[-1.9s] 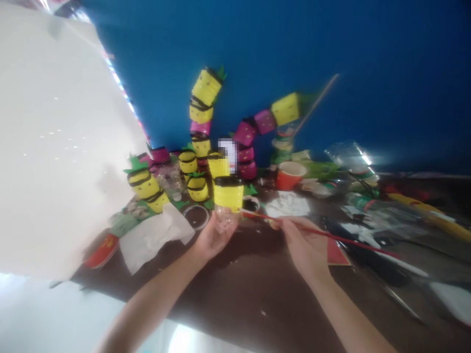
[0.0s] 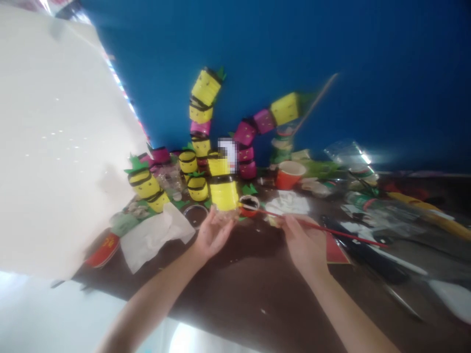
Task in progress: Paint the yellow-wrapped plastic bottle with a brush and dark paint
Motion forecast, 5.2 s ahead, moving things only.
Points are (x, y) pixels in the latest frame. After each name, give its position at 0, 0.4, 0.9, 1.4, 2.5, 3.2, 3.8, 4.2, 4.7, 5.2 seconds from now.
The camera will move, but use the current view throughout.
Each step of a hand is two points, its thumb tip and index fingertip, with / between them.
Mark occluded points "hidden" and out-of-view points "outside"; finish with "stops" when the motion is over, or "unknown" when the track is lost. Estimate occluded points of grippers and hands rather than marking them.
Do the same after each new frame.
left hand: (214, 206)/(229, 202) (213, 206)/(228, 201) (215, 206)/(229, 201) (215, 206)/(228, 201) (218, 209)/(231, 205) (219, 212)/(229, 205) (223, 213)/(231, 202) (224, 214)/(232, 203) (222, 212)/(231, 203) (220, 211)/(229, 203)

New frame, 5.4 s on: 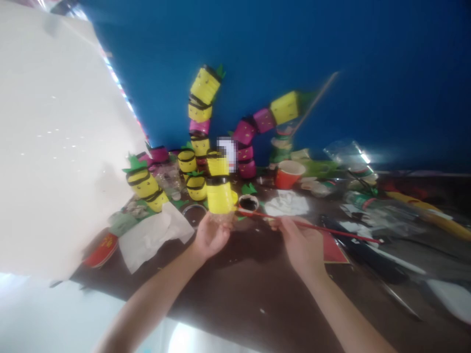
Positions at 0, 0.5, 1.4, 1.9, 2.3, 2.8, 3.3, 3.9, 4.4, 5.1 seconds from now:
yellow plastic bottle with black rim: (219, 198) (220, 197) (220, 198) (219, 201) (218, 202) (207, 202) (212, 194) (210, 191) (219, 194) (222, 197)
long red paintbrush: (308, 226) (308, 227) (306, 224) (298, 226) (297, 225) (322, 225) (273, 196) (268, 195) (316, 223) (306, 225)
left hand: (218, 210)/(228, 202) (217, 209)/(228, 202) (218, 210)/(229, 204) (223, 217)/(230, 204) (221, 215)/(229, 205) (208, 205)/(222, 201) (200, 199)/(214, 193) (195, 204)/(211, 196) (203, 205)/(222, 200) (204, 207)/(229, 208)
right hand: (281, 216)/(278, 219) (283, 217)/(278, 220) (284, 214)/(281, 217) (280, 217)/(276, 220) (278, 217)/(274, 221) (284, 209)/(281, 210) (245, 195)/(241, 202) (247, 194)/(245, 202) (293, 215)/(294, 215) (284, 217)/(283, 218)

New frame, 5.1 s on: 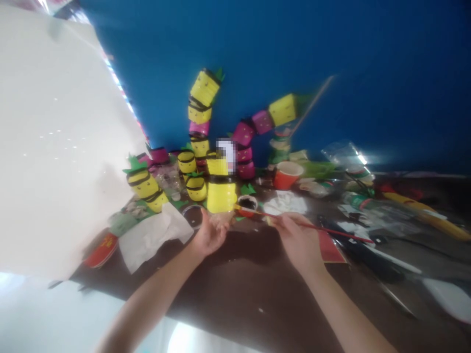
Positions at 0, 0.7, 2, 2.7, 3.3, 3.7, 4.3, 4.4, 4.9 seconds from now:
long red paintbrush: (303, 225) (303, 229) (303, 229) (305, 232) (314, 232) (312, 233) (313, 233) (309, 234) (305, 232)
left hand: (203, 207)/(229, 209) (206, 207)/(226, 206) (207, 210)/(223, 204) (209, 207)/(221, 203) stops
right hand: (282, 216)/(281, 217) (277, 220)/(276, 221) (280, 219)/(280, 220) (273, 221)/(272, 221) stops

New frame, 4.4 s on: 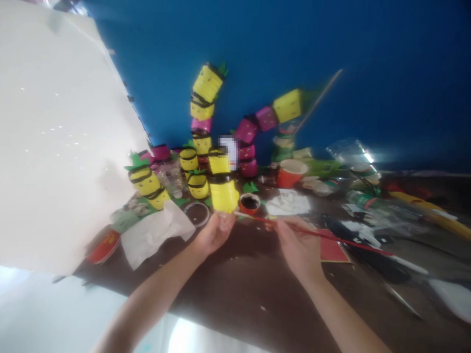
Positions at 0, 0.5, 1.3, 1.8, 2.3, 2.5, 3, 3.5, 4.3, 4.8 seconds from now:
long red paintbrush: (314, 233) (311, 231) (321, 229) (325, 235) (330, 240) (326, 241) (319, 229) stops
left hand: (217, 206)/(225, 198) (214, 205)/(225, 200) (215, 205)/(225, 200) (221, 208)/(224, 196) (221, 212)/(225, 196) (222, 213)/(225, 196) (209, 204)/(226, 201) (207, 205)/(233, 207) stops
right hand: (277, 221)/(275, 221) (280, 218)/(277, 219) (289, 217)/(287, 218) (288, 218)/(285, 219) (286, 219)/(284, 219) (279, 223)/(276, 222) (293, 217)/(290, 218) (289, 216)/(288, 216) (287, 216)/(285, 217) (285, 218)/(283, 218)

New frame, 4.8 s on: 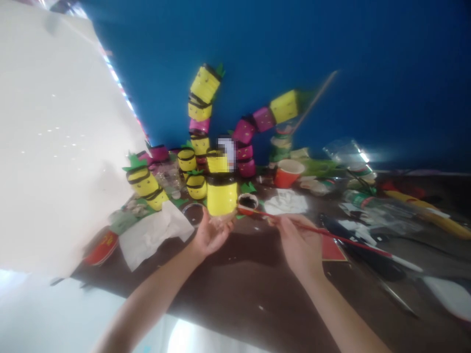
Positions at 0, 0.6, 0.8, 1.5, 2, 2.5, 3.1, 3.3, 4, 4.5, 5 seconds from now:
long red paintbrush: (313, 229) (315, 230) (319, 228) (302, 216) (313, 231) (310, 231) (316, 233) (312, 233) (315, 236) (314, 232) (312, 231)
left hand: (205, 205)/(229, 206) (205, 205)/(227, 206) (202, 206)/(226, 205) (206, 205)/(220, 198) (208, 207)/(223, 204) (210, 207)/(223, 205) (212, 208)/(221, 204) (212, 209)/(220, 203) (213, 208)/(219, 201) (212, 206)/(222, 203) (208, 205)/(224, 204)
right hand: (281, 218)/(280, 218) (282, 217)/(281, 216) (291, 215)/(290, 215) (300, 212)/(306, 216) (288, 219)/(287, 219) (278, 217)/(280, 218) (280, 217)/(282, 218) (279, 221)/(281, 221) (277, 220)/(277, 219) (281, 218)/(281, 219) (282, 218)/(284, 219)

